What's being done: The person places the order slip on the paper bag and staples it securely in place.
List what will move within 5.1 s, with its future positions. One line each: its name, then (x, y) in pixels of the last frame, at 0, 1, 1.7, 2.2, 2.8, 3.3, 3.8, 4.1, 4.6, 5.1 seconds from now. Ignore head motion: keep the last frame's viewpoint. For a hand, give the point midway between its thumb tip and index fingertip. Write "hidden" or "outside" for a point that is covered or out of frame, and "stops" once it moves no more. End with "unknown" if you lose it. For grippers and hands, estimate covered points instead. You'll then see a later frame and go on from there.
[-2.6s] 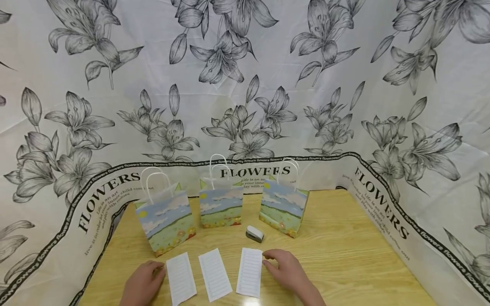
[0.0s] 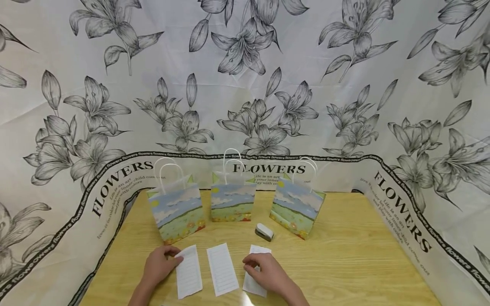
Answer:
landscape-print paper bag: (178, 214) (178, 214) (178, 214) (178, 214) (178, 214) (179, 218) (177, 220) (175, 222) (175, 224) (175, 228)
white order slip: (188, 271) (179, 247) (175, 234) (176, 218) (179, 212) (178, 211) (179, 215) (177, 214) (176, 215) (176, 218)
left hand: (191, 253) (181, 233) (178, 218) (177, 205) (179, 202) (177, 201) (177, 201) (168, 198) (176, 199) (174, 202)
right hand: (250, 264) (245, 256) (233, 249) (216, 219) (198, 184) (190, 186) (188, 194) (188, 196) stops

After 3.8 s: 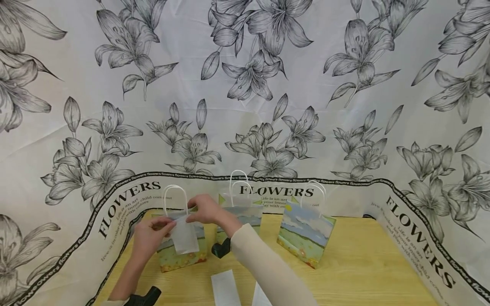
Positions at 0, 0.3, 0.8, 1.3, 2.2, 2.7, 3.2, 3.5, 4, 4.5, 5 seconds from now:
landscape-print paper bag: (181, 241) (180, 243) (180, 245) (179, 249) (181, 252) (180, 253) (181, 250) stops
left hand: (183, 221) (174, 218) (182, 219) (180, 222) (180, 225) (178, 226) stops
right hand: (194, 214) (194, 215) (193, 219) (192, 218) (195, 220) (195, 219) (230, 237) (259, 245) (278, 255) (276, 260) (273, 250)

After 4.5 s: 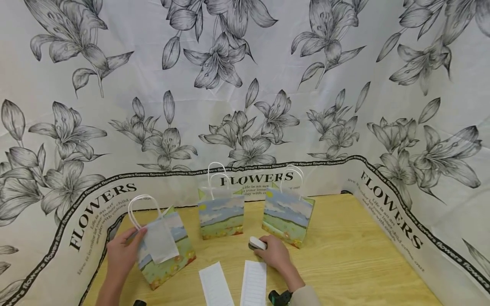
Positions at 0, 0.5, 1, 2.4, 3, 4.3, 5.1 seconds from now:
small white and gray stapler: (257, 244) (253, 239) (247, 237) (199, 221) (163, 218) (158, 225) (160, 226)
right hand: (262, 247) (257, 238) (253, 226) (199, 219) (166, 219) (163, 225) (165, 229)

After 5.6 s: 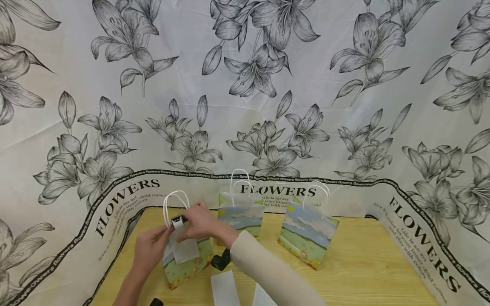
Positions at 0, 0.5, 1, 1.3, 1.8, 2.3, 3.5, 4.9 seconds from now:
right hand: (186, 234) (185, 233) (183, 231) (184, 231) (183, 232) (187, 230) (185, 225) (187, 222)

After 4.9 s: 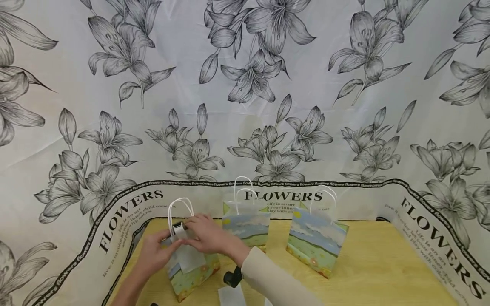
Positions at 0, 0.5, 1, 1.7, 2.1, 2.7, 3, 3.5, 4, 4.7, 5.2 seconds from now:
white order slip: (190, 254) (192, 255) (193, 256) (190, 253) (191, 253) (191, 253) (191, 253) (191, 250) (190, 249) (188, 245) (187, 244)
small white and gray stapler: (180, 231) (183, 233) (182, 232) (181, 230) (183, 231) (183, 233) (185, 232) (195, 218) (211, 216) (248, 227) (266, 241)
left hand: (192, 235) (196, 233) (195, 235) (194, 234) (194, 233) (188, 236) (187, 235) (185, 236) (185, 237) (182, 235) (162, 230)
right hand: (190, 233) (192, 234) (195, 240) (191, 236) (193, 237) (191, 238) (195, 240) (192, 227) (210, 216) (246, 222) (265, 241)

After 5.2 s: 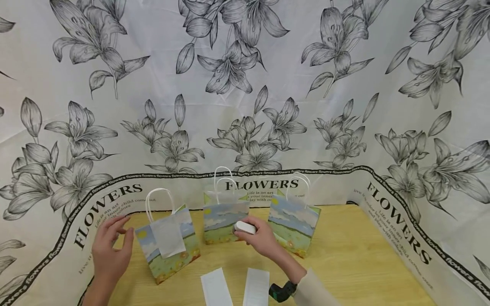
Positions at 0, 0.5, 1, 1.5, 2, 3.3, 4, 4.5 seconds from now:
white order slip: (217, 290) (217, 290) (217, 290) (217, 290) (217, 290) (217, 286) (216, 280) (218, 275)
small white and gray stapler: (245, 228) (260, 242) (276, 259) (284, 266) (285, 269) (285, 274) stops
left hand: (142, 222) (168, 250) (192, 274) (207, 285) (212, 280) (221, 274) (221, 261) (223, 253)
right hand: (244, 228) (258, 243) (275, 257) (283, 265) (284, 268) (279, 253) (241, 254) (240, 249)

